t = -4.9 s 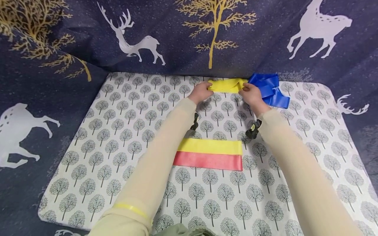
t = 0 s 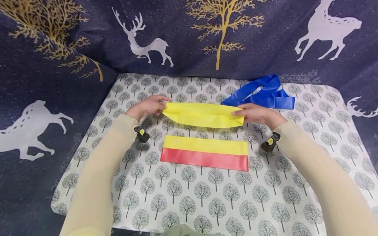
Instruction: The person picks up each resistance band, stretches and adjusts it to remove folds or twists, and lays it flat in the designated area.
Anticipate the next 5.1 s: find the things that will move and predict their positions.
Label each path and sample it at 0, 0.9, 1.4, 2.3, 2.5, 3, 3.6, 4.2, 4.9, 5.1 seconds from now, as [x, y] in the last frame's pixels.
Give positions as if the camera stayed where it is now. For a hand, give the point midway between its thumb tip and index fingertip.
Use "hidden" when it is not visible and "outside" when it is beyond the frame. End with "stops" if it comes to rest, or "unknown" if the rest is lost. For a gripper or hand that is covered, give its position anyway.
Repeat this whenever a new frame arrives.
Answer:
yellow resistance band: [204, 115] [206, 122] [205, 125] [205, 125] [205, 124] [204, 125] [205, 127] [205, 130] [205, 132] [205, 133]
left hand: [167, 105] [171, 117] [171, 118] [169, 121] [169, 121] [168, 121] [167, 124] [164, 127] [165, 130] [165, 131]
right hand: [232, 115] [235, 122] [237, 126] [241, 123] [242, 124] [239, 126] [243, 129] [246, 132] [247, 136] [246, 137]

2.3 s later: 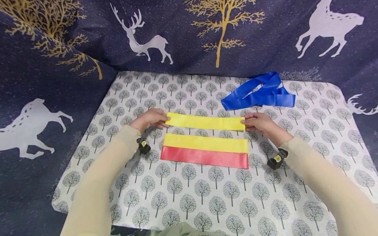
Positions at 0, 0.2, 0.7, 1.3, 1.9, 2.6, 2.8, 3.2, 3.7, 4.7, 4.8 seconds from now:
yellow resistance band: [205, 123] [206, 123] [204, 123] [205, 125] [205, 128] [205, 131] [205, 131] [205, 131] [206, 132] [206, 132] [209, 132]
left hand: [169, 119] [169, 119] [168, 119] [167, 122] [164, 125] [165, 128] [165, 129] [166, 128] [167, 128] [166, 125] [165, 122]
right hand: [242, 121] [242, 122] [240, 124] [243, 126] [246, 130] [247, 134] [247, 134] [246, 134] [245, 134] [247, 131] [247, 130]

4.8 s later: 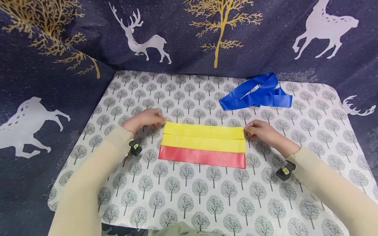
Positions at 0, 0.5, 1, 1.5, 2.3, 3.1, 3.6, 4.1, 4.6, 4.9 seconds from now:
blue resistance band: [250, 93] [250, 93] [250, 93] [250, 93] [250, 93] [250, 93] [240, 95] [227, 104] [226, 103] [226, 97]
left hand: [163, 122] [168, 114] [184, 108] [205, 101] [217, 100] [222, 104] [211, 106] [197, 109] [197, 110] [193, 103]
right hand: [245, 129] [246, 125] [248, 114] [256, 100] [263, 89] [270, 85] [268, 85] [251, 84] [253, 85] [258, 86]

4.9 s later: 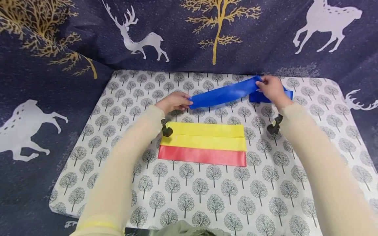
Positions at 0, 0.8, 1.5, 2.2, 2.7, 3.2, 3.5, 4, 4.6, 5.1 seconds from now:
blue resistance band: [226, 94] [212, 112] [211, 111] [208, 112] [204, 114] [203, 117] stops
left hand: [192, 102] [175, 106] [176, 107] [168, 108] [163, 110] [163, 115] [162, 116] [163, 117] stops
right hand: [258, 82] [248, 116] [247, 112] [247, 114] [246, 117] [244, 121] [244, 121] [243, 122] stops

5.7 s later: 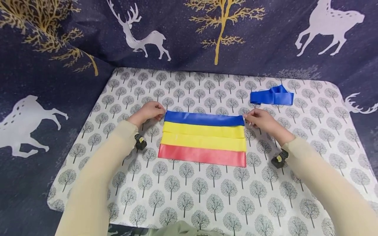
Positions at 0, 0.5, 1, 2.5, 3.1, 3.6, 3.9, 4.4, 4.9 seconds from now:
blue resistance band: [272, 96] [272, 96] [272, 96] [272, 96] [268, 93] [262, 94] [248, 99] stops
left hand: [164, 112] [176, 105] [201, 97] [257, 97] [258, 99] [243, 95] [226, 96] [241, 102] [239, 104]
right hand: [245, 117] [255, 109] [272, 100] [282, 98] [266, 97] [268, 99] [258, 105] [252, 105] [248, 106]

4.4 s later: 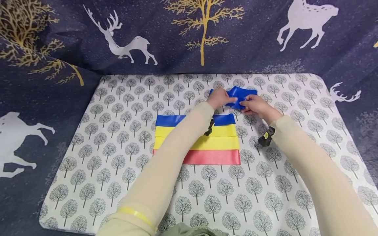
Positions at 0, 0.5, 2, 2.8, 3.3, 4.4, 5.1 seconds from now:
blue resistance band: [237, 96] [237, 96] [209, 94] [205, 93] [197, 102] [196, 103] [195, 108]
left hand: [230, 100] [229, 103] [174, 93] [168, 93] [160, 100] [155, 101] [151, 106]
right hand: [241, 103] [238, 104] [248, 92] [241, 93] [232, 102] [234, 102] [236, 107]

